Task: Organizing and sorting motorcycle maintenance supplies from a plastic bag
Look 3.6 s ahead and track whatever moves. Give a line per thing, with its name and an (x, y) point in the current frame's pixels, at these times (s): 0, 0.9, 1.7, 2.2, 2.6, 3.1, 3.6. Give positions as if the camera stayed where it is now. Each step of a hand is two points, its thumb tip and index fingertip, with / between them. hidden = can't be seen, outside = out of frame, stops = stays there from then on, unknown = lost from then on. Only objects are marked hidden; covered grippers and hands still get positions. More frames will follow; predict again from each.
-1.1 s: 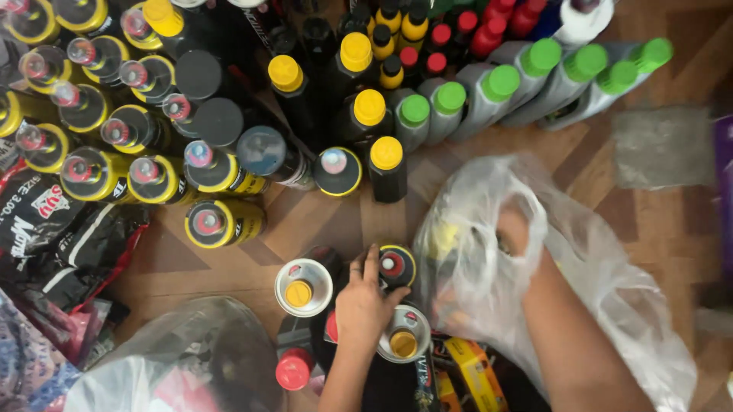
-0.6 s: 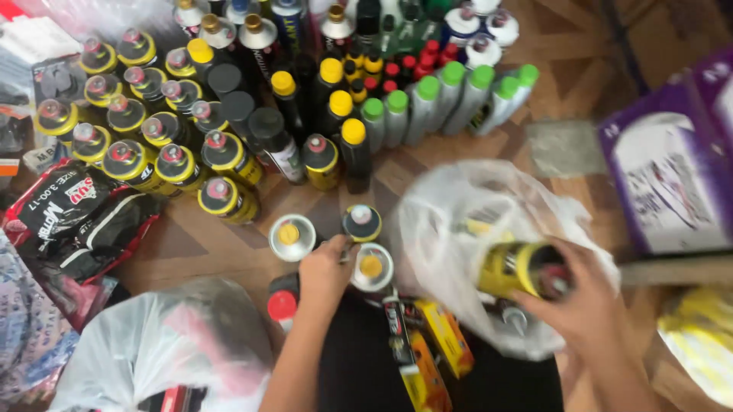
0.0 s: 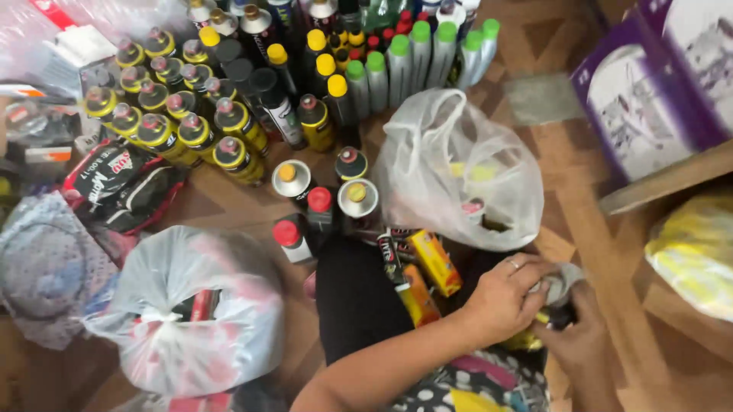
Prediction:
yellow and black spray can: (538, 320) (548, 297) (415, 297) (292, 290) (294, 323) (284, 310) (387, 235)
small grey wiping rag: (559, 282) (506, 267) (410, 273) (272, 263) (279, 315) (262, 300) (351, 221)
left hand: (540, 289)/(552, 270) (498, 278)/(505, 269) (429, 312)/(405, 270) (305, 289)/(269, 263) (308, 325)/(266, 313) (287, 314)/(257, 303) (373, 246)/(349, 213)
right hand: (530, 322)/(557, 281) (530, 301)/(596, 262) (408, 331)/(426, 253) (431, 314)/(428, 283) (421, 318)/(413, 290) (427, 309)/(422, 285) (430, 266)/(440, 247)

